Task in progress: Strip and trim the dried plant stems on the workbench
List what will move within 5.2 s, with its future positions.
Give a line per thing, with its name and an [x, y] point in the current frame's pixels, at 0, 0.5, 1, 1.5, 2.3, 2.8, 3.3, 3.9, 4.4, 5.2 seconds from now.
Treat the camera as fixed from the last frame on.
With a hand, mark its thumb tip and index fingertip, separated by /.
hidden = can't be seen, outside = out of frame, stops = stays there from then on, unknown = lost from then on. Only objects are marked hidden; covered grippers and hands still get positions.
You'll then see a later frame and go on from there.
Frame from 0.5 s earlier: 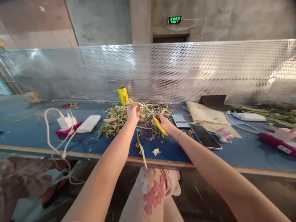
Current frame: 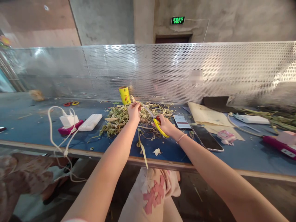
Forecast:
left hand: [140, 102]/[137, 103] [145, 104]/[142, 104] [145, 104]/[142, 104] [145, 104]/[144, 103] [143, 101]/[140, 104] [141, 101]/[137, 104] [144, 101]/[140, 104] [146, 104]/[144, 103] [144, 103]/[143, 104] [140, 103]/[138, 104]

